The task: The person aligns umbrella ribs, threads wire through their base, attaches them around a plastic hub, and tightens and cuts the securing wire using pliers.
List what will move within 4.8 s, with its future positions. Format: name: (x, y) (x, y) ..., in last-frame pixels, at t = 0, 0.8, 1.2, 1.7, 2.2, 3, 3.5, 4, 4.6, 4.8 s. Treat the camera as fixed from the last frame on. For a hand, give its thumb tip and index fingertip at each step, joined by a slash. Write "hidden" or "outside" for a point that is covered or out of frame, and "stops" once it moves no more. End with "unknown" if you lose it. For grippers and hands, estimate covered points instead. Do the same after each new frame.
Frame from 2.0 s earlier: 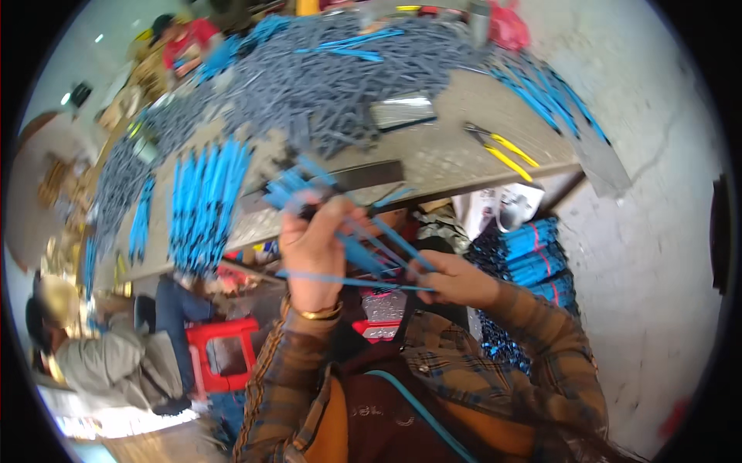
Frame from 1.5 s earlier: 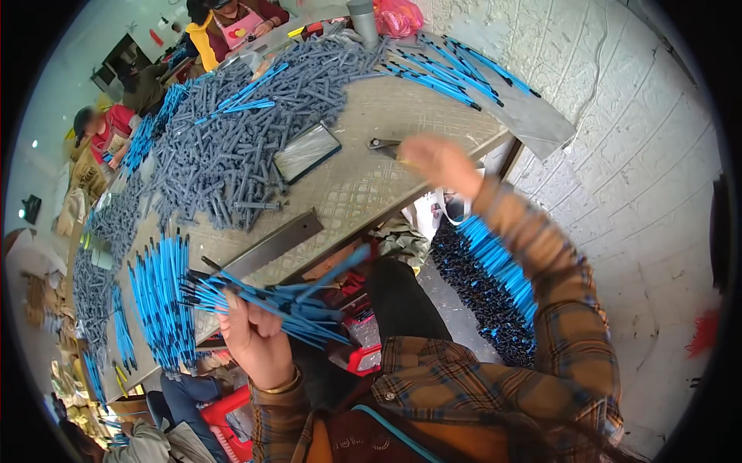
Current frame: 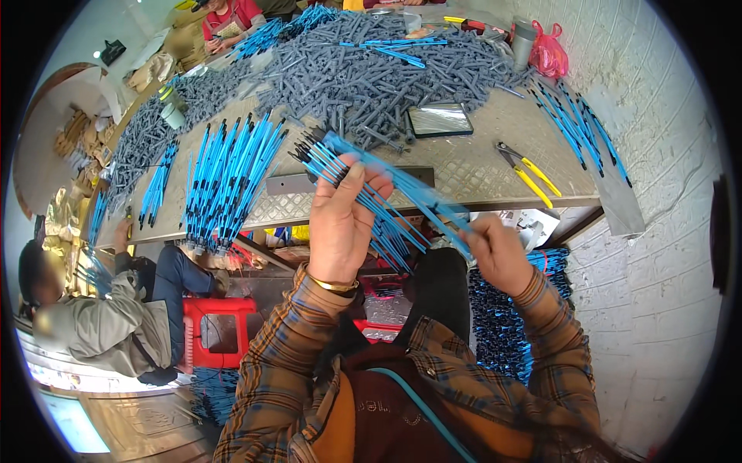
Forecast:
bundle of blue umbrella ribs: (362, 203) (379, 204) (371, 225) (368, 192) (349, 216) (297, 279) (276, 333) (290, 308) (339, 216) (336, 209)
single blue umbrella rib: hidden hidden (564, 124) (439, 170) (385, 240) hidden hidden hidden hidden hidden
left hand: (354, 170)/(356, 155) (337, 168)/(348, 165) (353, 215)/(365, 203) (391, 186)/(373, 160) (334, 199)/(336, 187) (288, 281)/(307, 278) (275, 286)/(302, 286) (284, 298)/(307, 282) (350, 249)/(361, 222) (349, 241)/(359, 217)
right hand: (471, 236)/(472, 232) (487, 218)/(479, 209) (572, 151)/(577, 151) (507, 225)/(507, 215) (413, 285)/(414, 276) (379, 294)/(361, 216) (359, 333)/(335, 264) (356, 264)/(315, 264) (443, 119)/(445, 117) (439, 119)/(443, 118)

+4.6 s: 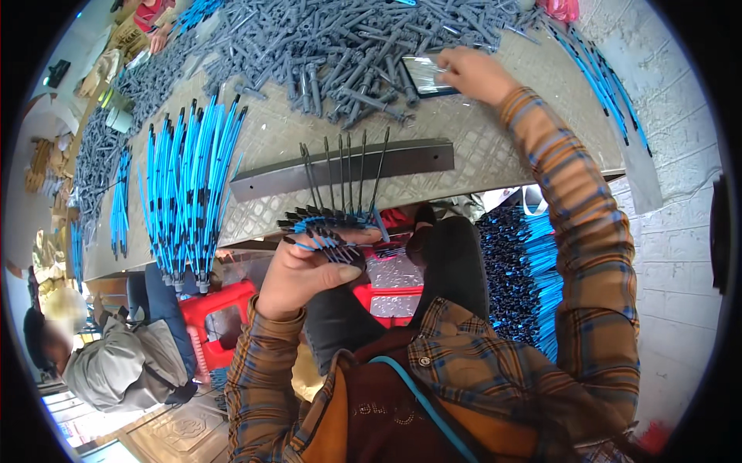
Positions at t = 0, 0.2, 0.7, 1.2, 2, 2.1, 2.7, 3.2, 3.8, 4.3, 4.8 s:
bundle of blue umbrella ribs: (334, 235) (328, 225) (333, 218) (337, 211) (335, 211) (336, 211) (339, 214) (341, 214) (345, 217) stops
thin metal wire: hidden hidden (425, 57) (349, 180) (348, 180) (349, 178) (349, 181) (347, 185) (343, 194) (340, 201) (336, 211)
left hand: (356, 277)/(365, 239) (353, 267)/(361, 232) (351, 227)/(356, 206) (354, 215)/(356, 195) (351, 221)/(354, 199) (351, 221)/(354, 199) (354, 222)/(357, 200) (357, 223)/(362, 203) (365, 227)/(370, 206) (370, 233)/(377, 213) (369, 226)/(376, 210)
right hand: (446, 68)/(448, 66) (441, 69)/(445, 67) (436, 57)/(437, 54) (383, 188)/(377, 171) (389, 189)/(381, 174) (390, 188)/(381, 174) (384, 187)/(380, 178) (390, 192)/(381, 178) unknown

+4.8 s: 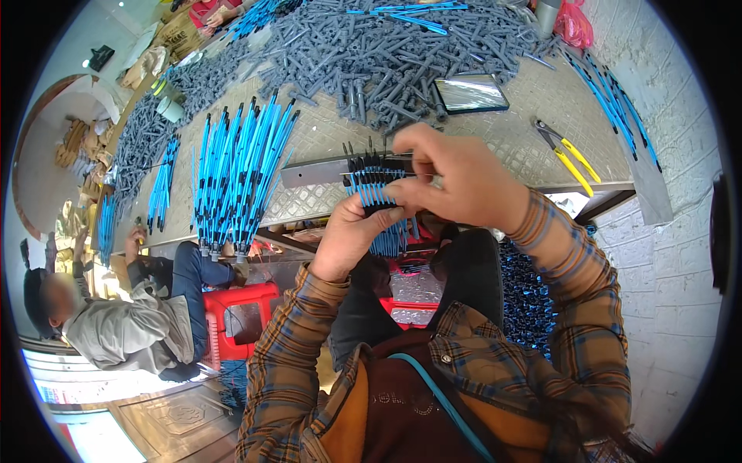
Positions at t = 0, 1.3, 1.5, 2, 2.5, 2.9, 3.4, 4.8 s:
thin metal wire: (377, 185) (369, 187) (368, 188) (371, 186) (370, 189) (369, 192) hidden (375, 203)
thin metal wire: (377, 172) (409, 164) (407, 166) (399, 165) (401, 170) (399, 171) (401, 166) hidden
right hand: (405, 178)/(408, 159) (427, 173)/(418, 162) (425, 173)/(422, 162) (420, 174)/(418, 160) (420, 176)/(404, 166) (417, 174)/(404, 160) (418, 172)/(406, 164) (407, 182)/(394, 174)

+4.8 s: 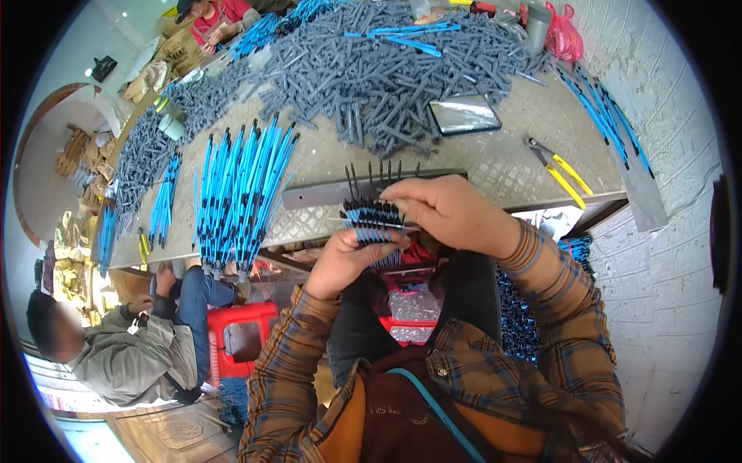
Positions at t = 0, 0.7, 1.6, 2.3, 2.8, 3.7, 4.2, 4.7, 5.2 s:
right hand: (404, 203)/(391, 196) (391, 209)/(376, 195) (389, 216)/(367, 200) (387, 211)/(369, 200) (382, 214)/(368, 199) (372, 208)/(359, 195) (368, 209)/(354, 198) (373, 213)/(350, 201) (368, 206)/(355, 198)

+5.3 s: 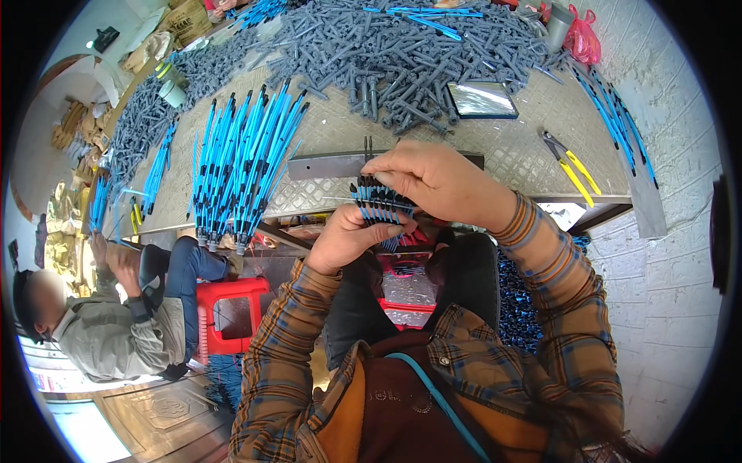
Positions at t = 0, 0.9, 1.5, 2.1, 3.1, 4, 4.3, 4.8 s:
bundle of blue umbrella ribs: (384, 210) (391, 204) (381, 206) (380, 199) (377, 200) (366, 201) (367, 196) (382, 207)
thin metal wire: (381, 203) (394, 200) (379, 207) (383, 201) (380, 200) (361, 189) (361, 184) (383, 206)
thin metal wire: hidden (379, 175) hidden hidden hidden (347, 166) (361, 166) (379, 181)
left hand: (396, 230)/(407, 217) (406, 225)/(415, 217) (397, 227)/(408, 215) (398, 226)/(408, 215) (398, 226)/(408, 214) (379, 222)/(390, 211) (379, 220)/(391, 209) (387, 233)/(401, 226)
right hand: (386, 181)/(372, 173) (424, 181)/(429, 177) (455, 146)/(455, 140) (458, 148)/(458, 141) (420, 141)/(421, 138) (389, 143)/(388, 140) (376, 141)/(369, 137) (394, 153)/(389, 144)

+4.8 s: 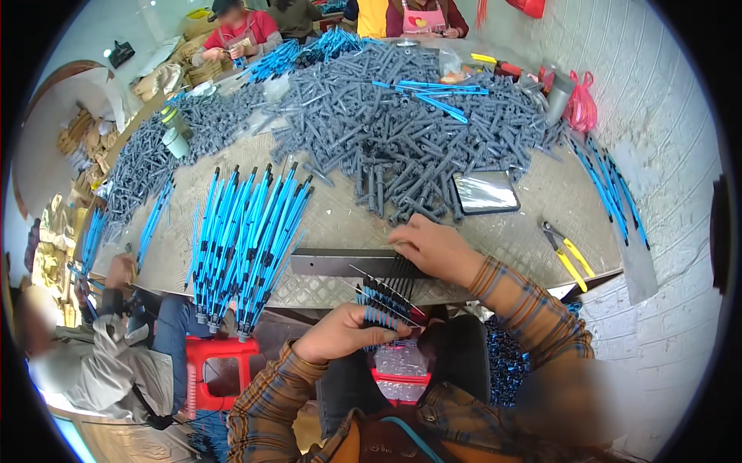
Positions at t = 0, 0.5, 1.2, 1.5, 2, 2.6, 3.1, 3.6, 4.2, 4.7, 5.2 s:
bundle of blue umbrella ribs: (386, 308) (391, 323) (390, 414) (409, 405) (393, 375) (389, 369) (397, 365) (400, 365) (394, 368) (382, 371) (380, 373)
thin metal wire: (388, 310) (387, 327) (365, 431) (388, 407) (378, 348) (371, 330) (384, 327) (388, 334) (378, 330) (358, 327) (357, 334)
thin metal wire: (385, 286) (376, 338) (361, 414) (416, 384) (401, 336) (394, 313) (403, 318) (406, 326) (399, 321) (379, 314) (378, 315)
gray plastic hub: hidden hidden hidden hidden hidden hidden hidden (404, 166) (377, 245) (338, 336) (340, 339)
left hand: (391, 337)/(404, 329) (391, 358)/(405, 349) (389, 440)/(393, 426) (416, 417)/(417, 411) (400, 369)/(402, 347) (341, 347)/(338, 327) (388, 181)/(385, 173) (405, 167)/(404, 160) (364, 231)/(371, 224) (326, 328)/(336, 317) (333, 337)/(340, 322)
right hand: (400, 252)/(394, 241) (424, 276)/(398, 268) (419, 428)/(403, 408) (398, 430)/(392, 395) (380, 379)/(379, 374) (375, 369)/(373, 365) (383, 368)/(380, 364) (389, 369)/(385, 365) (381, 371)/(377, 367) (367, 373)/(364, 367) (366, 374)/(364, 370)

